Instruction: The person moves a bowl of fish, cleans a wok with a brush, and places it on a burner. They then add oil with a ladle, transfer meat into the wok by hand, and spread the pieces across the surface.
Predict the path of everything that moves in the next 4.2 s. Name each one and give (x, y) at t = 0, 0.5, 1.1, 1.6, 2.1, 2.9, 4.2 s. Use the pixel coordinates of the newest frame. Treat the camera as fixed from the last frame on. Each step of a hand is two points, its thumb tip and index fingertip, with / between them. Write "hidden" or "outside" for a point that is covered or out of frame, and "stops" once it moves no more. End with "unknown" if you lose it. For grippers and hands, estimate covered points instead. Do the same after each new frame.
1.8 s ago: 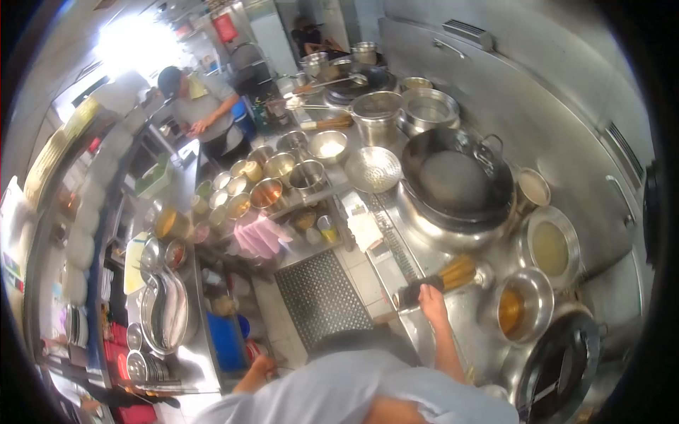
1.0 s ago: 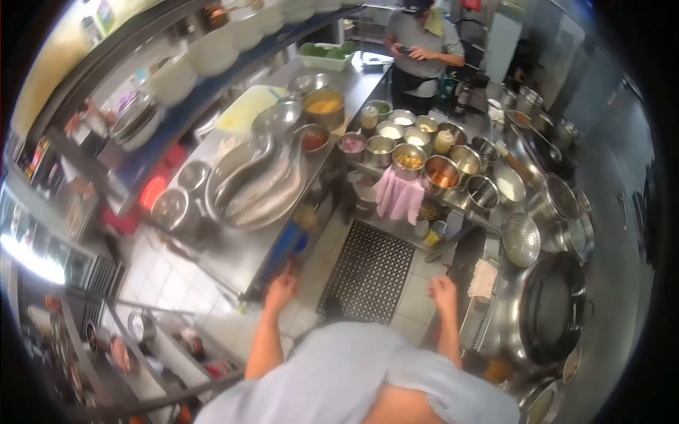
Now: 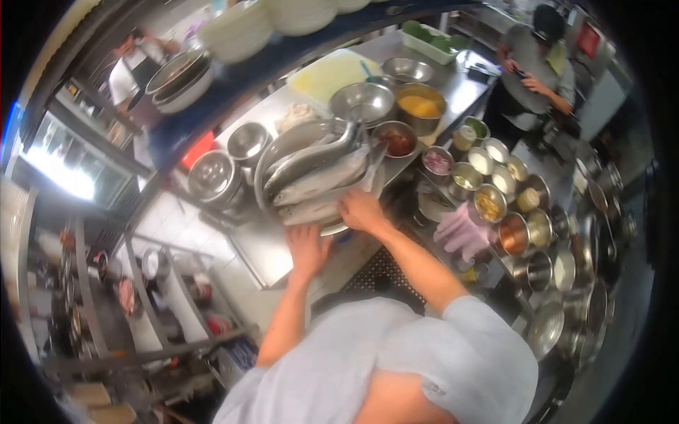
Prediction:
large steel bowl of whole fish: (319, 177) (326, 174) (310, 206) (295, 226) (286, 229) (301, 222) hidden
large black wok: (589, 329) (589, 329) (589, 329) (589, 329) (589, 329) (589, 329) (535, 410)
left hand: (328, 238)/(320, 227) (330, 239)/(321, 229) (316, 272)/(307, 264) (305, 285)/(295, 276) (306, 290)/(294, 275) (309, 294)/(299, 271) (546, 380)/(537, 390)
right hand: (340, 206)/(343, 202) (343, 208)/(346, 209) (328, 242)/(332, 244) (317, 256)/(321, 256) (315, 256)/(320, 258) (320, 255)/(324, 252) (454, 410)/outside

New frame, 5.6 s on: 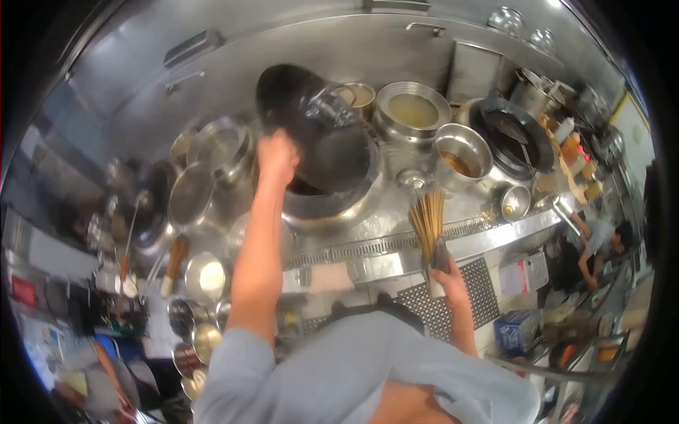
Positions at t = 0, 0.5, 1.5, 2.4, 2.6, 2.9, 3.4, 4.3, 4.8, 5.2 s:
large black wok: (313, 129) (330, 130) (293, 160) (301, 158) (303, 156) (305, 153) (308, 157) (310, 156) (315, 156) (315, 158)
bamboo wok brush: (431, 238) (380, 222) (269, 187) (296, 129) (296, 187) (303, 130) (310, 118) (327, 113) (394, 16) (421, 82)
long steel ladle: (414, 191) (414, 191) (414, 191) (414, 191) (414, 191) (414, 191) (414, 191) (414, 191) (418, 202) (421, 211)
left hand: (286, 128)/(281, 142) (355, 193)/(345, 198) (292, 202)/(294, 210) (325, 211)/(321, 211) (325, 213)/(322, 212) (325, 211)/(323, 212) stops
right hand: (432, 272)/(441, 249) (353, 162)/(349, 144) (321, 188)/(304, 166) (324, 146)/(318, 128) (351, 183)/(326, 167) (331, 151)/(325, 130) (333, 143)/(335, 137) (350, 146)/(343, 125) (370, 68)/(373, 59) (389, 117)/(400, 104)

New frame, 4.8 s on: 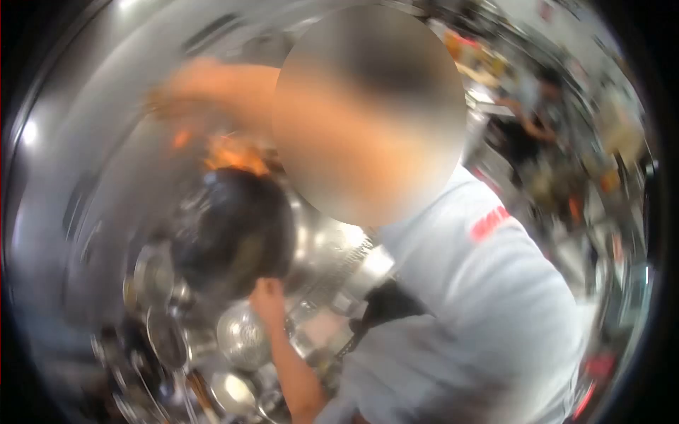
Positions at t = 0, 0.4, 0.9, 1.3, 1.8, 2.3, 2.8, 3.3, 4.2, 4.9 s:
bamboo wok brush: (164, 101) (235, 125) (333, 233) stops
long steel ladle: (353, 240) (360, 231) (368, 221) (363, 211) (333, 169) (306, 128) (331, 120) (354, 144) (346, 191) (360, 204)
left hand: (275, 281)/(272, 283) (275, 281)/(271, 283) (281, 275)/(276, 275) (366, 229)/(346, 225) (348, 152)/(351, 155) (324, 155)/(329, 156) (324, 181)/(325, 183) (315, 182)/(318, 181) (365, 190)/(348, 193) (424, 257)/(419, 245)
right hand: (205, 144)/(205, 130) (255, 179)/(258, 154) (363, 212)/(371, 196) (376, 226)/(377, 216) (341, 175)/(341, 180) (306, 124)/(306, 125) (346, 113)/(336, 122) (376, 141)/(365, 150) (352, 188)/(350, 189) (374, 267)/(368, 273)

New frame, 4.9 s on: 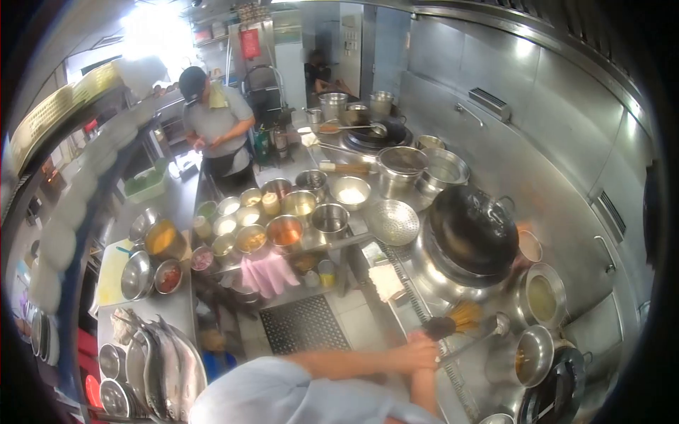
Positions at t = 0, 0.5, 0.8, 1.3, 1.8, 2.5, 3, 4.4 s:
left hand: (420, 369)/(435, 364) (351, 346)/(353, 332) (329, 339)/(330, 327) (271, 396)/(265, 397) (266, 379)/(263, 380) (263, 390)/(262, 395) (262, 344)/(261, 344) (254, 322)/(251, 321)
right hand: (415, 339)/(412, 334) (341, 335)/(338, 338) (320, 337)/(320, 336) (381, 338)/(380, 343) (381, 350)/(375, 342) (383, 345)/(389, 342) (381, 345)/(389, 341) (382, 353)/(384, 352)

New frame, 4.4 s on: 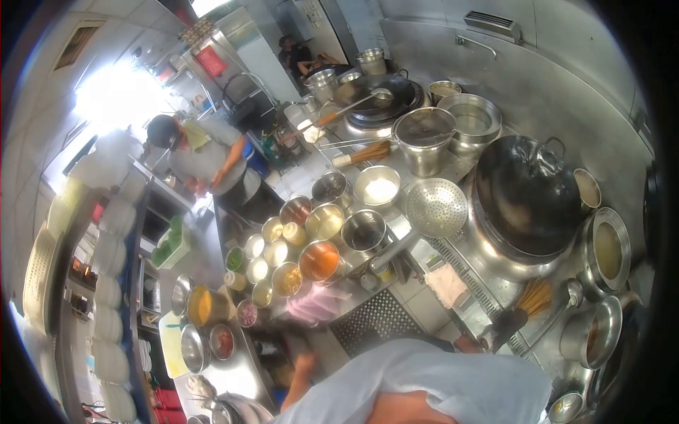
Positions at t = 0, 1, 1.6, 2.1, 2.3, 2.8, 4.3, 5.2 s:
large black wok: (527, 196) (527, 196) (527, 196) (527, 196) (527, 196) (527, 196) (531, 198) (516, 252)
left hand: (319, 357)/(316, 357) (312, 370)/(311, 371) (303, 362)/(305, 370) (306, 361)/(303, 369) (311, 362)/(307, 371) (310, 364)/(308, 371) (504, 247)/(500, 238) (459, 309)/(451, 306)

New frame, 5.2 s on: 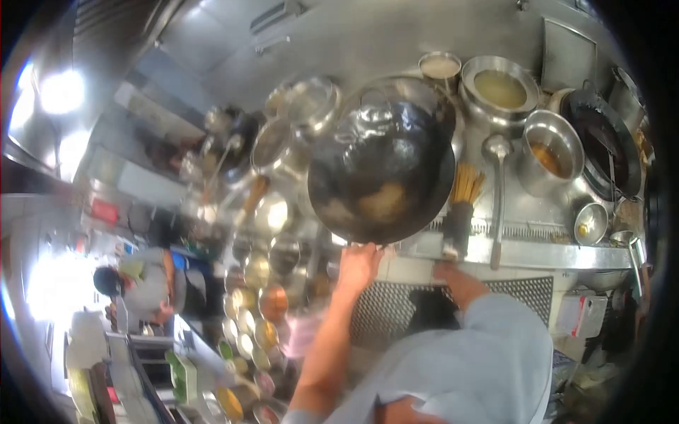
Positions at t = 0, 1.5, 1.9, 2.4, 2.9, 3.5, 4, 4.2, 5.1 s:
large black wok: (381, 172) (324, 283) stops
small steel meat bowl: hidden hidden (267, 417) (296, 408) (321, 348) (329, 247) (334, 226) (335, 218) (326, 178)
raw red meat pieces: hidden hidden (269, 417) (297, 409) (322, 350) (329, 250) (338, 228) (342, 224) (370, 202)
left hand: (381, 252)/(373, 256) outside outside (303, 418)/(301, 418) (326, 353)/(307, 345) (328, 259)/(316, 251) (330, 239)/(323, 231) (331, 233)/(315, 222) (329, 196)/(317, 168)
right hand: (436, 273)/(438, 272) outside (267, 412)/(274, 406) (291, 398)/(289, 391) (320, 352)/(303, 342) (330, 233)/(313, 226) (327, 216)/(313, 199) (343, 227)/(335, 221) (348, 184)/(337, 173)

